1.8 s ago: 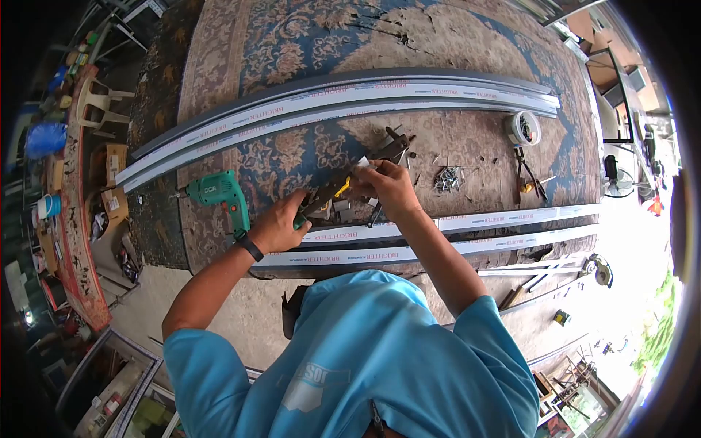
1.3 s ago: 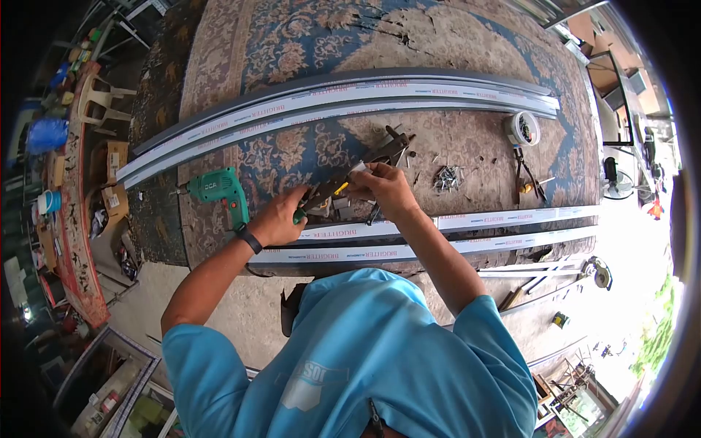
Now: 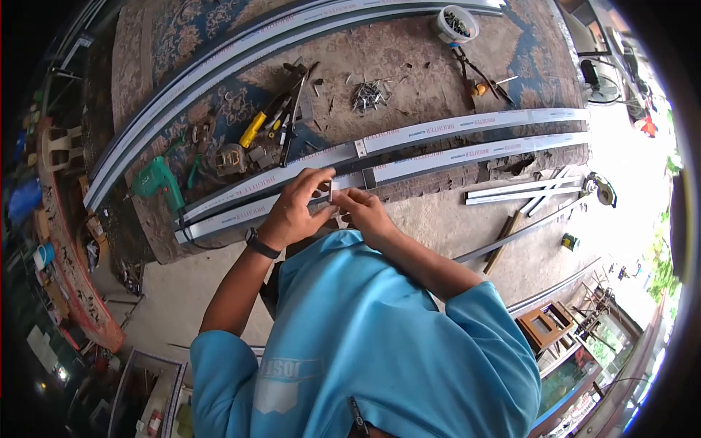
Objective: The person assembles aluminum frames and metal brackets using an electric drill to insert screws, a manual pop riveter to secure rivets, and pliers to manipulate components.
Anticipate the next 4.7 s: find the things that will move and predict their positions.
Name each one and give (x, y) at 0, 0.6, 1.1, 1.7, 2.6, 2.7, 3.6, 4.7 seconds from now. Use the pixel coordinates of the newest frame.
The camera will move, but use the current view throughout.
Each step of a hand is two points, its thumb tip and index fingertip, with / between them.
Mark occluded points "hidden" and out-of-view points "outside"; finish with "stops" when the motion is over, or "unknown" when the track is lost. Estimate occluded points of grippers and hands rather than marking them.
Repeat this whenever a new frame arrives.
green electric drill: (157, 178) (154, 177) (153, 171) (133, 226) (268, 231) (268, 229) (271, 226) (271, 236)
small metal angle bracket: (330, 192) (393, 214) (332, 218) stops
left hand: (331, 202)/(335, 177) (200, 171)/(168, 174) (170, 165)/(160, 176) (148, 274)/(144, 247) (294, 268)/(291, 219) (294, 269)/(290, 219) (301, 262)/(305, 217) (300, 279)/(298, 232)
right hand: (335, 192)/(331, 201) (389, 220)/(386, 213) (321, 219)/(336, 214) (325, 221)/(333, 218) (338, 221)/(334, 216) stops

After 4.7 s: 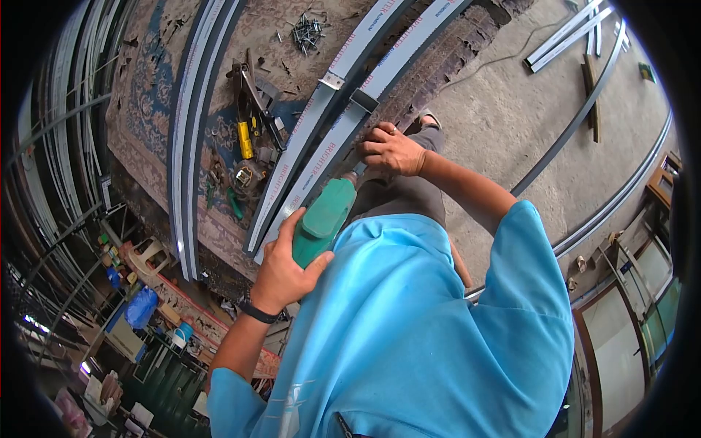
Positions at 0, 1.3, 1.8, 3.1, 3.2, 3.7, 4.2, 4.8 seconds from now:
green electric drill: (324, 217) (294, 181) (324, 214) (314, 190) (312, 192) (325, 206) (309, 201) (196, 258)
small metal angle bracket: (360, 168) (360, 167) (370, 159) (371, 157) (371, 157) (371, 157) (368, 159) (359, 171)
left hand: (329, 254)/(301, 207) (295, 203)/(293, 172) (322, 258)/(303, 197) (315, 224)/(301, 176) (315, 224)/(299, 180) (324, 244)/(309, 194) (299, 233)/(296, 182) (176, 319)/(198, 285)
right hand: (375, 165)/(369, 162) (377, 164)/(367, 162) (374, 161)/(362, 145) (375, 163)/(360, 143) (376, 162)/(361, 143) (376, 163)/(362, 142) (375, 163)/(361, 144) (371, 171)/(359, 162)

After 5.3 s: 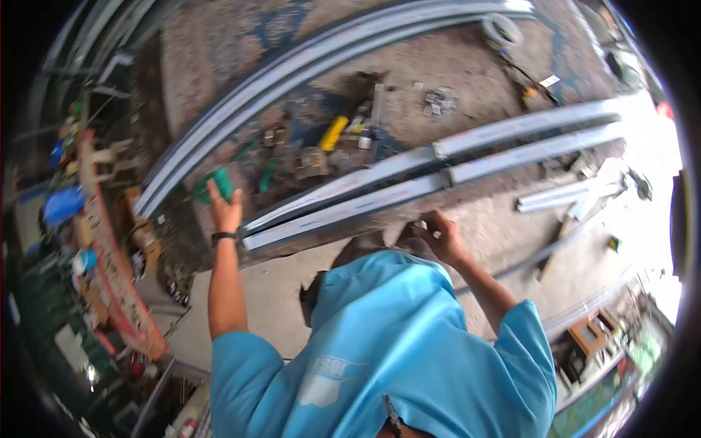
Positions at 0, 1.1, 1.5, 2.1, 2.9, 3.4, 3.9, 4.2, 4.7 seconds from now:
small metal angle bracket: (422, 226) (447, 197) (439, 189) (455, 176) (450, 178) (448, 178) stops
left hand: (236, 189)/(206, 177) (446, 208)/(451, 182) (440, 205)/(436, 177) (452, 191)/(453, 167) (447, 193)/(441, 169) (444, 193)/(440, 168) (428, 194)/(417, 167) (399, 203)/(382, 182) (384, 199)/(362, 179)
right hand: (419, 233)/(424, 221) (457, 191)/(444, 189) (440, 190)/(437, 192) (469, 182)/(465, 165) (454, 182)/(453, 174) (457, 190)/(450, 179) stops

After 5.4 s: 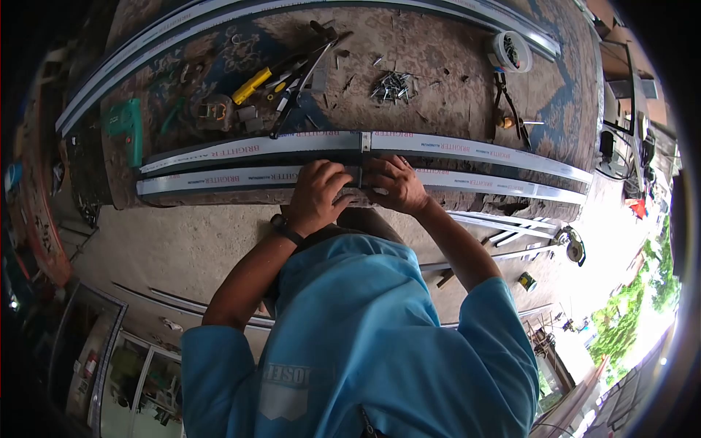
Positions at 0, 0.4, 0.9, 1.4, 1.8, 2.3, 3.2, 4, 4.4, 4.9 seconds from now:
green electric drill: (125, 119) (125, 119) (125, 119) (123, 116) (103, 142) (109, 205) (353, 227) (373, 208) (383, 198) (379, 187)
left hand: (349, 198)/(350, 179) (354, 197)/(355, 180) (247, 137)/(221, 119) (145, 116)/(122, 116) (116, 139)/(102, 132) (127, 276)/(115, 224) (332, 287)/(333, 198) (366, 255)/(357, 189) (387, 232)/(370, 185) (384, 220)/(364, 188)

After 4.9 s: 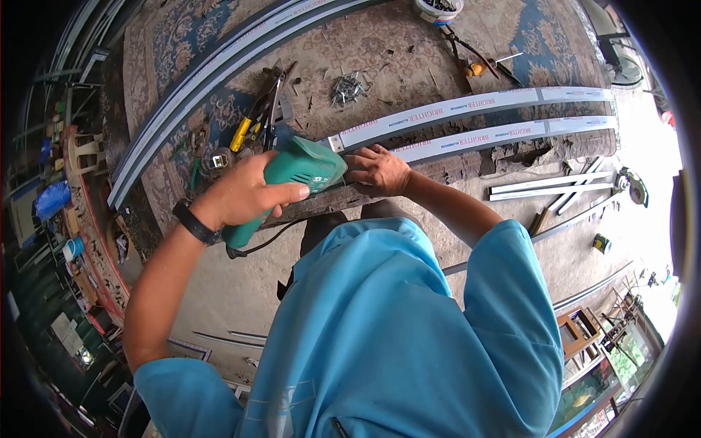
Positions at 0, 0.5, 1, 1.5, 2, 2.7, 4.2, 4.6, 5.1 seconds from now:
green electric drill: (300, 170) (279, 182) (266, 201) (288, 206) (288, 196) (287, 189) (324, 182) (327, 181) (163, 206)
left hand: (305, 193)/(299, 176) (307, 199)/(297, 157) (310, 205)/(292, 180) (321, 204)/(306, 184) (319, 204)/(297, 176) (310, 200)/(293, 166) (322, 220)/(309, 168) (317, 218)/(309, 160) (174, 230)/(149, 196)

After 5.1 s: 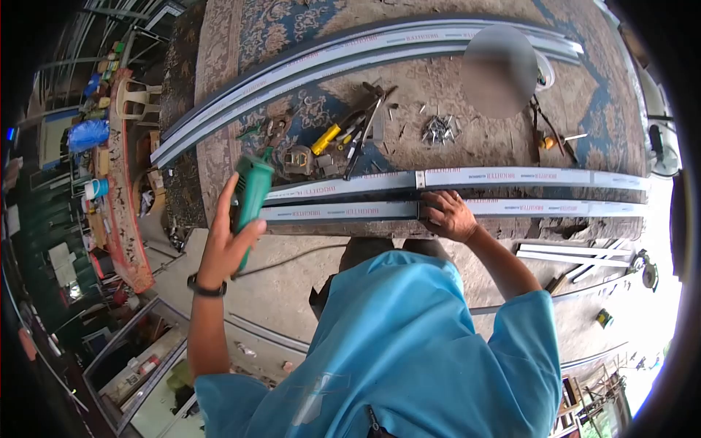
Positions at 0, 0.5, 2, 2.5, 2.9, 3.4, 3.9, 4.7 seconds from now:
green electric drill: (252, 195) (215, 161) (220, 165) stops
yellow-handled pop riveter: (350, 124) (350, 124) (423, 238) (404, 216) (410, 211) (412, 211) (416, 211) (396, 240)
left hand: (259, 223)/(232, 177) (240, 165)/(222, 152) (428, 259)/(416, 236) (410, 232)/(397, 205) (414, 228)/(403, 206) (411, 227)/(403, 211) (410, 226)/(406, 207) (398, 279)/(387, 259)
right hand: (426, 224)/(422, 211) (444, 158)/(446, 155) (458, 210)/(453, 203) (428, 231)/(432, 188) (425, 224)/(430, 187) (426, 224)/(430, 188) (432, 233)/(451, 200) (432, 201)/(395, 213)

